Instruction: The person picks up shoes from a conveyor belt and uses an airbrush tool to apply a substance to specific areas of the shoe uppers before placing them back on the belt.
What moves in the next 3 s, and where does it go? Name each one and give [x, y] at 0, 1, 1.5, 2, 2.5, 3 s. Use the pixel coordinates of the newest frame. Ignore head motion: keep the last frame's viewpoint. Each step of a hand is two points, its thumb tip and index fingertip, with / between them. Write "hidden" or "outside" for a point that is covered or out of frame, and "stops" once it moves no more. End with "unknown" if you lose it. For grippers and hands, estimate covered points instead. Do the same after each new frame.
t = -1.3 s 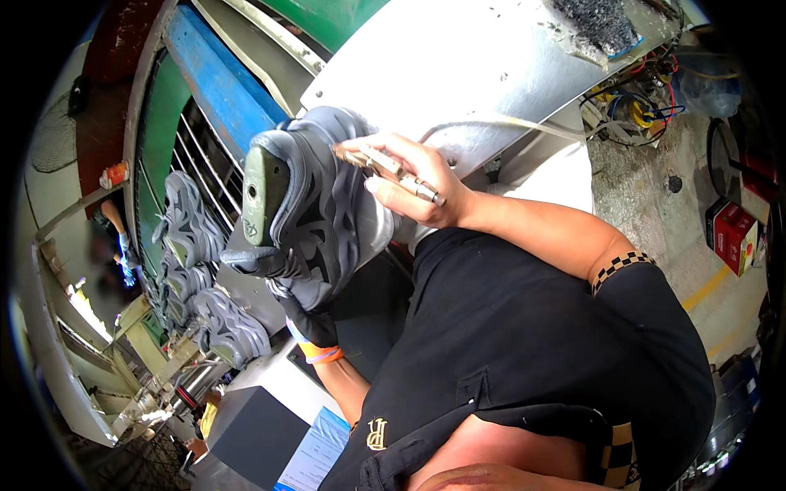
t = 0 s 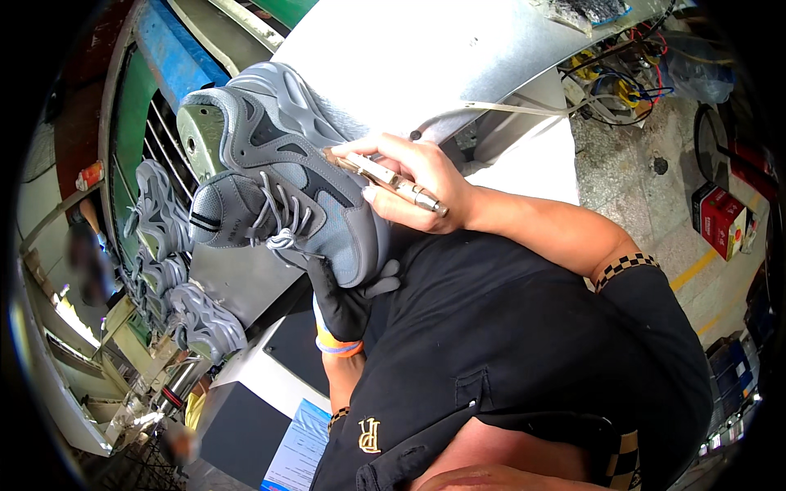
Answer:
gray sneaker on a green last: [292, 178] [322, 151] [314, 131] [300, 118] outside hidden
metal airbrush tool with hose: [386, 179] [532, 149] [499, 143] [566, 35] [553, 8] [594, 13]
left hand: [305, 256]/[355, 231] [372, 154]/[473, 155] [372, 87]/[472, 81] [253, 257]/[195, 193] [189, 48]/[204, 30] outside
right hand: [378, 193]/[343, 151] [508, 170]/[470, 121] [482, 156]/[468, 100] [558, 47]/[530, 2] [539, 12]/outside [589, 19]/outside

